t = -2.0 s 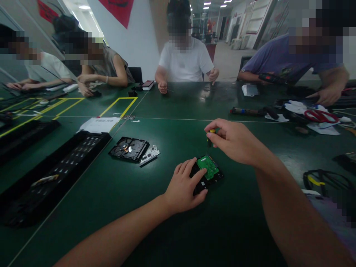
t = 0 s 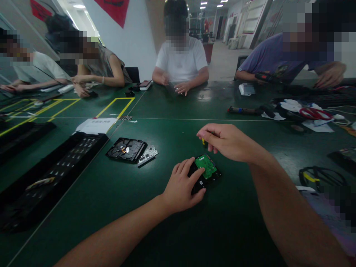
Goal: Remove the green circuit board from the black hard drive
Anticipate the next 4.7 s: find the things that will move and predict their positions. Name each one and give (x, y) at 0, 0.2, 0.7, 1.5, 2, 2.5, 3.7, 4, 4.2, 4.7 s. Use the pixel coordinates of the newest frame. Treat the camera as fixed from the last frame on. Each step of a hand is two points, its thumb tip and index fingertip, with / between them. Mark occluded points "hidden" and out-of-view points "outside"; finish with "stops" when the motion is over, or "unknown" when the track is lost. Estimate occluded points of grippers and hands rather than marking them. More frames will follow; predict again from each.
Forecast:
yellow and black screwdriver: (205, 142) (205, 141) (206, 143) (206, 142) (205, 143) (214, 156) (235, 175) (232, 178) (228, 183) (235, 176)
black hard drive with green circuit board: (204, 172) (204, 173) (204, 172) (204, 171) (203, 173) (208, 188) (211, 194) (210, 194) (212, 197) (212, 199)
left hand: (202, 190)/(205, 169) (202, 190)/(205, 168) (203, 190)/(204, 169) (202, 190)/(205, 169) (205, 193)/(205, 169) (203, 211)/(208, 185) (201, 218)/(210, 193) (201, 218)/(211, 193) (201, 219)/(211, 195) (202, 222)/(212, 196)
right hand: (200, 133)/(199, 139) (202, 135)/(196, 137) (200, 141)/(200, 141) (204, 135)/(199, 137) (205, 136)/(200, 138) (213, 145)/(212, 146) (245, 163)/(231, 172) (239, 170)/(237, 171) (235, 173)/(233, 174) (229, 174)/(236, 172)

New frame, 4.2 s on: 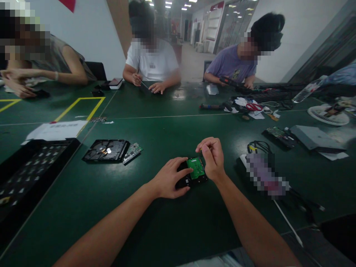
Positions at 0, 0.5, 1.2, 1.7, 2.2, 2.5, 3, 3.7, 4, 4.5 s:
yellow and black screwdriver: (202, 154) (205, 148) (205, 143) (208, 143) (207, 141) (206, 141) (208, 141) (203, 143) stops
right hand: (205, 146)/(204, 147) (202, 148)/(206, 145) (203, 146)/(206, 136) (202, 145)/(209, 136) (202, 145)/(209, 133) (203, 145)/(209, 135) (205, 145)/(211, 134) (202, 147)/(205, 137) stops

